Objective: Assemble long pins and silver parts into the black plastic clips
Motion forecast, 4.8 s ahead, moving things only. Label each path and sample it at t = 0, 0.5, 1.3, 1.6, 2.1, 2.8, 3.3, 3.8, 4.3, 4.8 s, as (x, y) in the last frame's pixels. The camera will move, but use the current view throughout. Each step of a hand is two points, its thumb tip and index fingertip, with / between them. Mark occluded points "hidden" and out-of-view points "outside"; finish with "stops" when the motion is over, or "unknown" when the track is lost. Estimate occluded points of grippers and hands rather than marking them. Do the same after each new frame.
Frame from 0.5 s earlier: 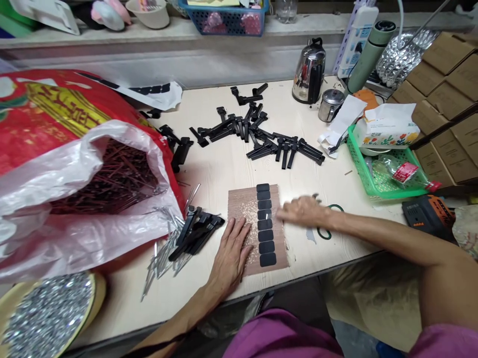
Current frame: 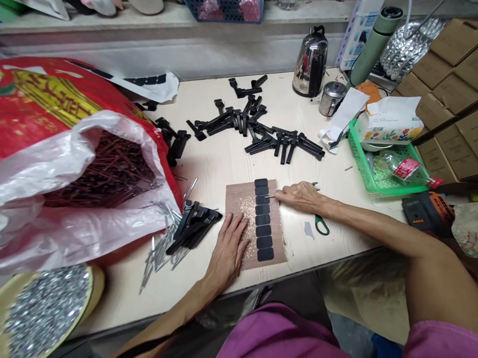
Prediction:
long silver pin: (270, 197) (263, 241) (258, 229) (267, 235) (275, 226) (275, 235) (277, 236) (276, 235) (270, 220) (277, 234)
black plastic clip: hidden hidden (268, 281) (271, 286) (249, 285) (254, 267) (242, 293) (264, 273) (255, 268) (221, 280)
left hand: (244, 240)/(247, 219) (244, 240)/(248, 219) (260, 232)/(270, 224) (268, 239)/(274, 233) (280, 233)/(277, 223) (274, 243)/(276, 233) (281, 242)/(280, 234) (281, 239)/(276, 234) (276, 227)/(269, 221) (287, 245)/(278, 240)
right hand: (278, 213)/(279, 216) (280, 225)/(275, 233) (251, 237)/(257, 242) (262, 246)/(261, 245) (318, 218)/(316, 209) (298, 240)/(287, 229) (308, 225)/(308, 221) (313, 238)/(303, 234) (294, 228)/(282, 219) (281, 228)/(279, 230)

